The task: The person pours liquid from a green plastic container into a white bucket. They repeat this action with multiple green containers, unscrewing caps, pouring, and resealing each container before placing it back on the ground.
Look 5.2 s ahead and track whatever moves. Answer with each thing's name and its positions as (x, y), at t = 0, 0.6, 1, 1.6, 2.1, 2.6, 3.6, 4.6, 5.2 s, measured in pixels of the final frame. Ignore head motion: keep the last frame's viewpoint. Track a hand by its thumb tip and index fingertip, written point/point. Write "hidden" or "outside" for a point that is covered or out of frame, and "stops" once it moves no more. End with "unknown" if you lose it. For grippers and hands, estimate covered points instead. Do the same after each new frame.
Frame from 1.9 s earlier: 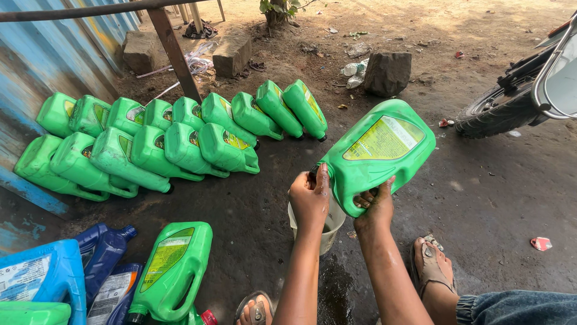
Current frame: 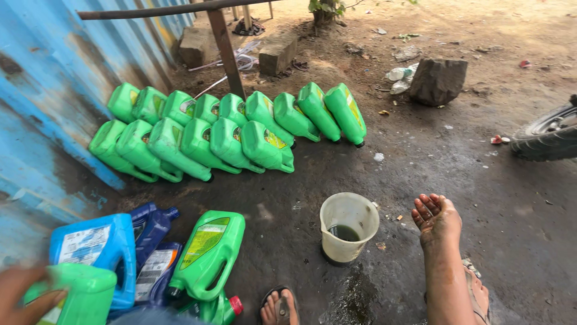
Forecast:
green plastic oil jug: (265, 147) (265, 147) (204, 135) (193, 117) (307, 107) (365, 133) (322, 127) (308, 130) (330, 123)
black screw cap: hidden hidden hidden hidden (355, 165) (364, 171) (382, 182) (380, 183) (383, 198)
left hand: (69, 252)/(47, 241) (261, 177)/(239, 182) (240, 161)/(233, 161) (219, 150)/(210, 137) (269, 125)/(274, 134) (318, 156)/(323, 158) (296, 153)/(305, 158) (284, 156)/(298, 166) (295, 153)/(310, 159)
right hand: (443, 198)/(433, 198) (483, 246)/(475, 242) (486, 253)/(479, 248) (488, 215)/(482, 210) (383, 195)/(373, 178) (369, 213)/(363, 206) (367, 188)/(389, 172) (368, 187)/(388, 172) (395, 199)/(374, 185)

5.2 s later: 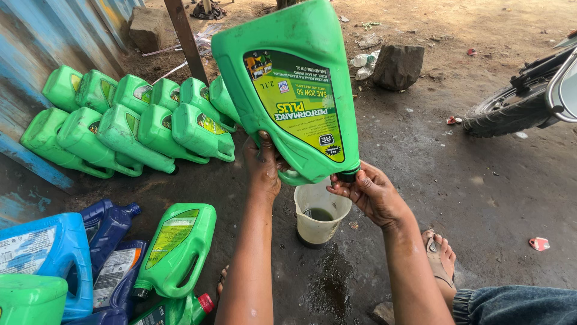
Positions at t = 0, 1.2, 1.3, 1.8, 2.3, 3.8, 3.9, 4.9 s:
green plastic oil jug: (290, 90) (304, 132) (305, 151) (312, 159) (302, 155) (293, 152) (294, 155) (325, 146)
black screw cap: (348, 174) (346, 189) (349, 190) (343, 198) (342, 198) hidden hidden hidden
white plastic measuring bucket: (321, 212) (321, 212) (321, 212) (321, 212) (321, 212) (326, 210) (332, 213) (338, 213)
left hand: (261, 133)/(277, 140) (290, 143)/(288, 156) (310, 158)/(293, 163) (312, 175)/(301, 173) (309, 183)/(297, 187) (294, 177)/(292, 183) (295, 179)/(293, 184) (321, 170)/(311, 170)
right hand: (358, 173)/(339, 164) (335, 199)/(339, 177) (336, 199)/(342, 177) (334, 205)/(336, 191) (330, 202)/(341, 190) (343, 189)/(346, 187) (349, 195)/(355, 197) (354, 193)/(356, 204)

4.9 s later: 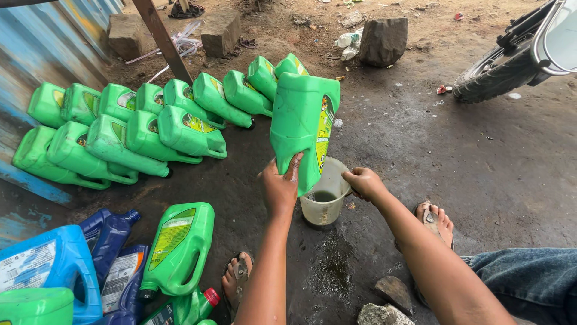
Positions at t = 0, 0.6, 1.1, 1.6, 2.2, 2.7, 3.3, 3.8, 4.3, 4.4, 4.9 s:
green plastic oil jug: (304, 129) (286, 136) (289, 134) (319, 145) (285, 134) (277, 124) (264, 121) (260, 127) (260, 136) (266, 137) (256, 129)
black screw cap: hidden hidden hidden hidden hidden (330, 169) (327, 161) (329, 154) (328, 150) (331, 149) (333, 145)
left hand: (302, 153)/(294, 154) (291, 160)/(288, 166) (295, 162)/(292, 160) (316, 171)/(313, 168) (290, 154)/(293, 157) (279, 149)/(286, 149) (264, 146)/(274, 146) (258, 150)/(276, 157) (253, 156)/(275, 169) (258, 157)/(279, 169) (254, 154)/(275, 167)
right hand: (344, 173)/(348, 184) (345, 174)/(348, 183) (347, 174)/(350, 181) (346, 174)/(348, 184) (351, 153)/(351, 164) (334, 154)/(325, 150) (320, 166)/(325, 148) (324, 154)/(327, 152) (319, 155)/(329, 137) (325, 156)/(334, 136) (349, 130)/(329, 154)

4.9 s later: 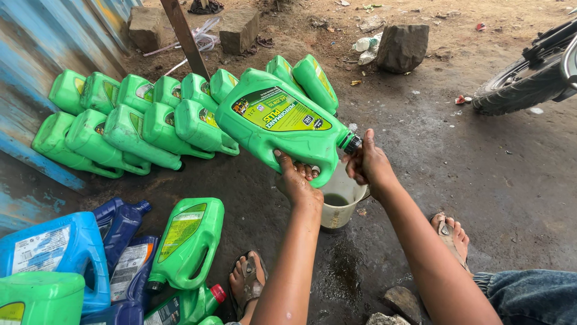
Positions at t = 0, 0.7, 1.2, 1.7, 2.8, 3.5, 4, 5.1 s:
green plastic oil jug: (278, 124) (283, 128) (283, 128) (279, 133) (268, 126) (296, 125) (286, 112) (166, 223)
black screw cap: (353, 144) (350, 149) (348, 149) (344, 151) (350, 141) (362, 146) (360, 141) (130, 260)
left hand: (274, 149)/(294, 163) (277, 152)/(297, 164) (274, 151)/(293, 169) (273, 153)/(291, 169) (276, 146)/(296, 160) (286, 151)/(305, 164) (287, 149)/(308, 157) (177, 178)/(163, 163)
right hand: (371, 130)/(348, 154) (368, 139)/(362, 133) (361, 141)/(348, 147) (355, 148)/(336, 155) (348, 147)/(355, 134) (352, 150)/(367, 130) (350, 144)/(361, 132) (366, 138)/(364, 140)

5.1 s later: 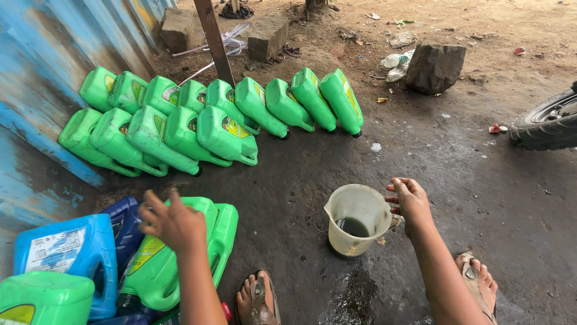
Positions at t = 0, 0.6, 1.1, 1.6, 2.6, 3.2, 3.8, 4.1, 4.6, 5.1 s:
green plastic oil jug: (225, 136) (225, 136) (202, 142) (271, 116) (378, 107) (324, 121) (319, 122) (343, 139) (365, 118) (351, 131)
left hand: (186, 209)/(173, 191) (230, 186)/(212, 188) (237, 170)/(228, 163) (238, 144)/(248, 169) (339, 175)/(338, 175) (295, 180)/(312, 181) (279, 178)/(305, 166) (294, 186)/(314, 171) (345, 204)/(343, 188) (304, 179)/(327, 172)
right hand: (397, 180)/(393, 180) (450, 196)/(439, 191) outside (412, 209)/(408, 185) (393, 207)/(394, 186) (390, 209)/(388, 182) (391, 226)/(386, 196) (386, 251)/(372, 234) (389, 199)/(402, 183) (405, 246)/(379, 230)

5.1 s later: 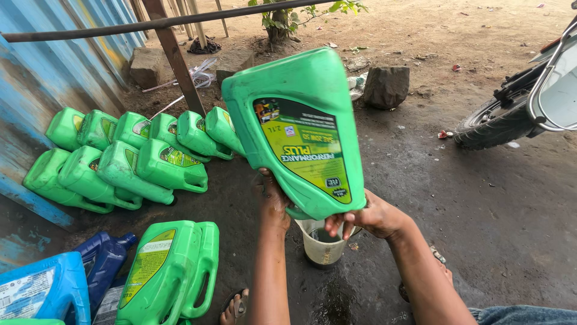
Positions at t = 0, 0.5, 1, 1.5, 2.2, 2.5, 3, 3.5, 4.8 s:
green plastic oil jug: (298, 133) (314, 128) (293, 138) (309, 129) (293, 138) (324, 126) (289, 131) (274, 130) (276, 131)
left hand: (264, 174)/(285, 169) (288, 172)/(292, 173) (263, 173)/(282, 173) (292, 164)/(296, 169) (270, 172)/(287, 180) (317, 170)/(316, 176) (274, 171)/(282, 181) (266, 171)/(274, 183) (272, 173)/(282, 182)
right hand: (347, 218)/(329, 211) (338, 203)/(335, 193) (348, 216)/(332, 208) (339, 199)/(337, 188) (346, 213)/(340, 211) (346, 184)/(359, 172) (344, 203)/(334, 184) (343, 193)/(333, 172) (336, 192)/(346, 172)

